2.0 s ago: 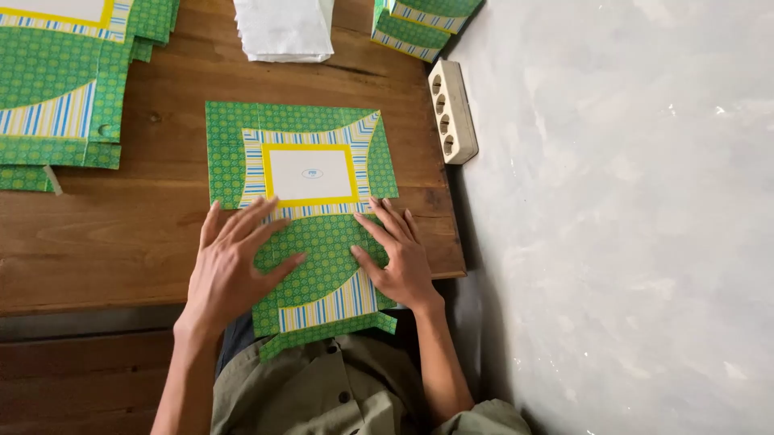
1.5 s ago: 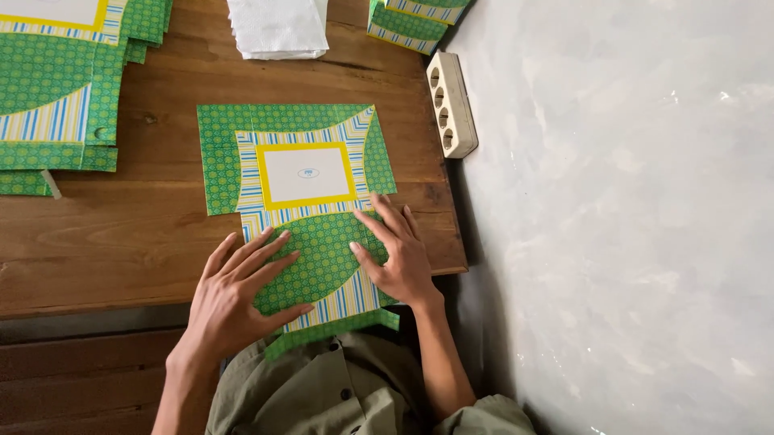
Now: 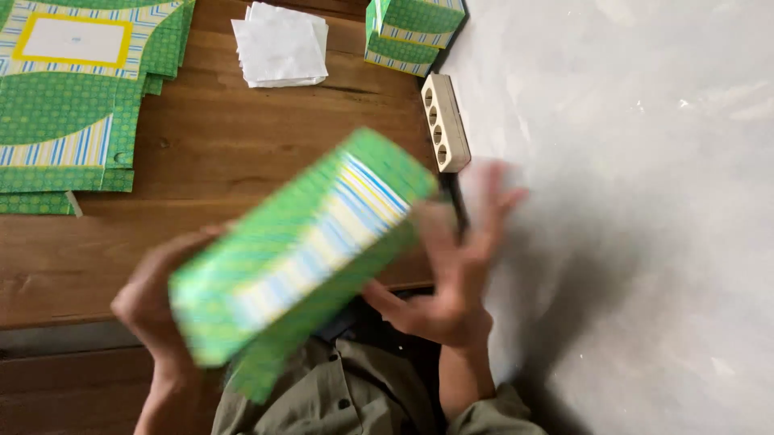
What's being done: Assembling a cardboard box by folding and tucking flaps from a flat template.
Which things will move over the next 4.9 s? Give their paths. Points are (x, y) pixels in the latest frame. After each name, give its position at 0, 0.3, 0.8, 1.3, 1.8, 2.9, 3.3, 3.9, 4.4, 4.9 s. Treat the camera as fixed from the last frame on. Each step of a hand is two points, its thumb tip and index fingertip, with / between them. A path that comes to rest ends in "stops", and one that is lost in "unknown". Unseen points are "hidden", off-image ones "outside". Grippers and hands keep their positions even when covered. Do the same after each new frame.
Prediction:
green patterned cardboard box template: (302, 248) (242, 179) (298, 226) (328, 218) (287, 218) (290, 221) (291, 223) (297, 230) stops
left hand: (204, 256)/(210, 239) (161, 235)/(164, 234) (239, 253)/(231, 235) (319, 257)/(314, 215) (327, 254)/(317, 216) (331, 257)/(324, 217) (333, 257)/(323, 216) (286, 231)/(269, 197) (306, 253)/(235, 204) (306, 250)/(237, 201)
right hand: (364, 281)/(407, 204) (407, 257)/(416, 209) (419, 225)/(416, 226) (391, 210)/(378, 198) (331, 261)/(323, 228) (337, 271)/(334, 236) (333, 226)/(335, 196) (340, 249)/(343, 214) stops

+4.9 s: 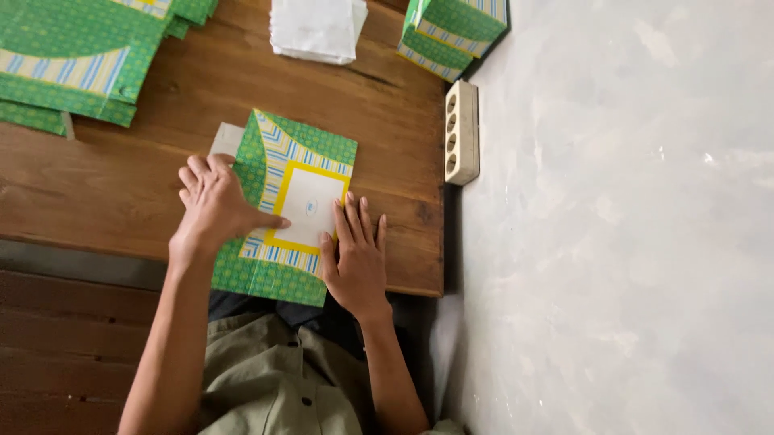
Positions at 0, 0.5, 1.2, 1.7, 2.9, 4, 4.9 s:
green patterned cardboard box template: (285, 208) (290, 203) (312, 212) (339, 213) (360, 217) stops
left hand: (287, 229)/(229, 164) (288, 132)/(322, 123) (221, 217)/(199, 185) (300, 246)/(303, 218) (328, 234)/(302, 181) (327, 244)/(299, 191) (374, 250)/(358, 192)
right hand: (323, 235)/(335, 202) (406, 234)/(414, 209) (285, 238)/(299, 203) (370, 220)/(374, 190) (314, 246)/(327, 203) (317, 249)/(327, 204) (395, 226)/(401, 199)

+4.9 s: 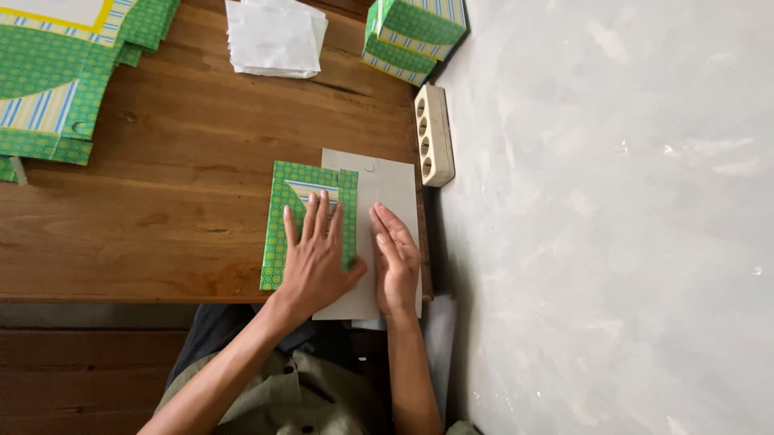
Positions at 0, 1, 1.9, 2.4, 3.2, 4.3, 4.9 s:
green patterned cardboard box template: (342, 232) (339, 229) (288, 221) (259, 209) (245, 206) (245, 201) (247, 200)
left hand: (361, 262)/(338, 206) (321, 258)/(268, 180) (352, 330)/(354, 251) (323, 316)/(324, 247) (324, 307)/(310, 211) (318, 237)/(332, 229) (313, 244)/(333, 238)
right hand: (379, 237)/(382, 209) (374, 237)/(376, 212) (397, 241)/(392, 227) (361, 306)/(361, 272) (323, 243)/(317, 219) (353, 259)/(335, 261) (344, 253)/(335, 254)

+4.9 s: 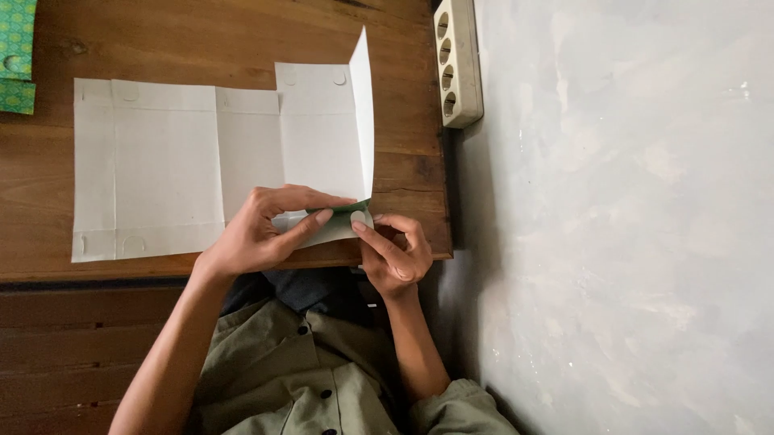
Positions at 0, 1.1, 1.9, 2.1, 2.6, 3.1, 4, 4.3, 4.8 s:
green patterned cardboard box template: (242, 160) (248, 156) (247, 159) (245, 158) (243, 157) (233, 161) (279, 180) (285, 178) (262, 167)
left hand: (327, 214)/(351, 206) (341, 240)/(358, 210) (339, 237)/(359, 224) (336, 237)/(357, 221) (327, 268)/(322, 207) (298, 270)/(284, 229) (243, 216)/(274, 164) (289, 153)/(289, 137) (305, 168)/(299, 125)
right hand: (362, 219)/(353, 222) (359, 232)/(368, 204) (362, 221)/(363, 215) (361, 225)/(364, 214) (355, 228)/(365, 229) (366, 227)/(378, 188) (354, 285)/(380, 233) (299, 309)/(305, 256) (223, 320)/(202, 254)

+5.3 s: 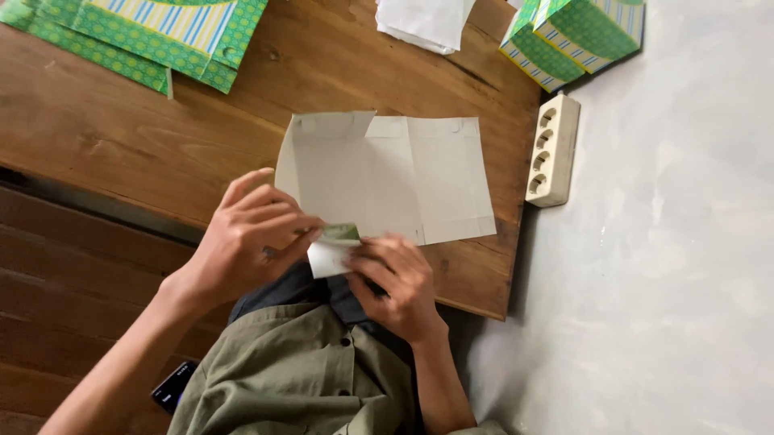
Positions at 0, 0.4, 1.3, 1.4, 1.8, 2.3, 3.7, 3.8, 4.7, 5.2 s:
green patterned cardboard box template: (377, 187) (378, 169) (385, 167) (385, 168) (390, 166) (393, 163) (406, 171) (407, 172) (397, 174) (395, 172)
left hand: (320, 232)/(320, 228) (311, 224)/(344, 197) (326, 218)/(335, 209) (328, 219)/(335, 209) (332, 228)/(336, 218) (339, 240)/(345, 221) (378, 230)/(381, 225) (378, 225)/(383, 218) (368, 234)/(385, 239) (371, 234)/(373, 237)
right hand: (348, 267)/(347, 263) (337, 234)/(335, 235) (341, 230)/(341, 235) (342, 229)/(343, 236) (344, 230)/(344, 235) (351, 230)/(353, 222) (425, 246)/(428, 227) (432, 238)/(432, 230) (385, 215)/(382, 202) (397, 237)/(399, 208)

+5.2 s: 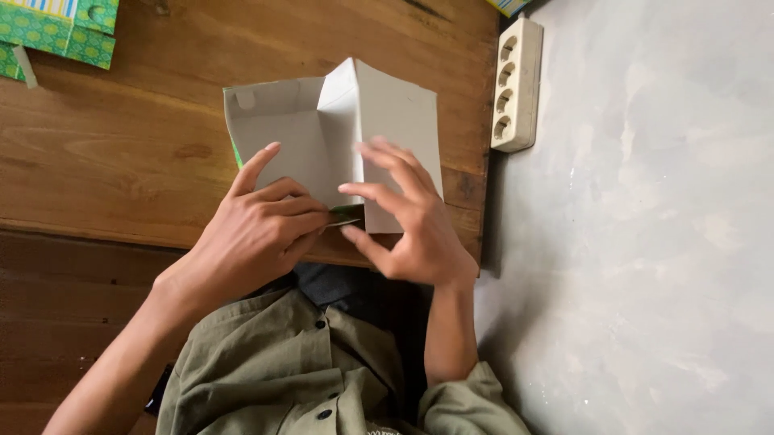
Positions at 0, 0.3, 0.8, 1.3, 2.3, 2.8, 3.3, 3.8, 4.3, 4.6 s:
green patterned cardboard box template: (333, 147) (339, 148) (337, 142) (335, 148) (322, 143) (317, 141) (316, 140) (310, 136) (307, 135) (302, 134)
left hand: (318, 222)/(322, 224) (320, 220)/(323, 226) (323, 212)/(336, 214) (323, 219)/(335, 224) (326, 210)/(329, 218) (321, 215)/(328, 218) (320, 214)/(328, 219) (334, 220)/(335, 215) (325, 221)/(320, 207) (326, 213)/(322, 202)
right hand: (345, 225)/(341, 191) (362, 216)/(356, 197) (365, 208)/(341, 199) (355, 201)/(346, 200) (357, 201)/(345, 199) (355, 206)/(340, 206) (353, 203)/(340, 202) (344, 211)/(334, 198) (347, 218)/(348, 206) (331, 210)/(341, 206)

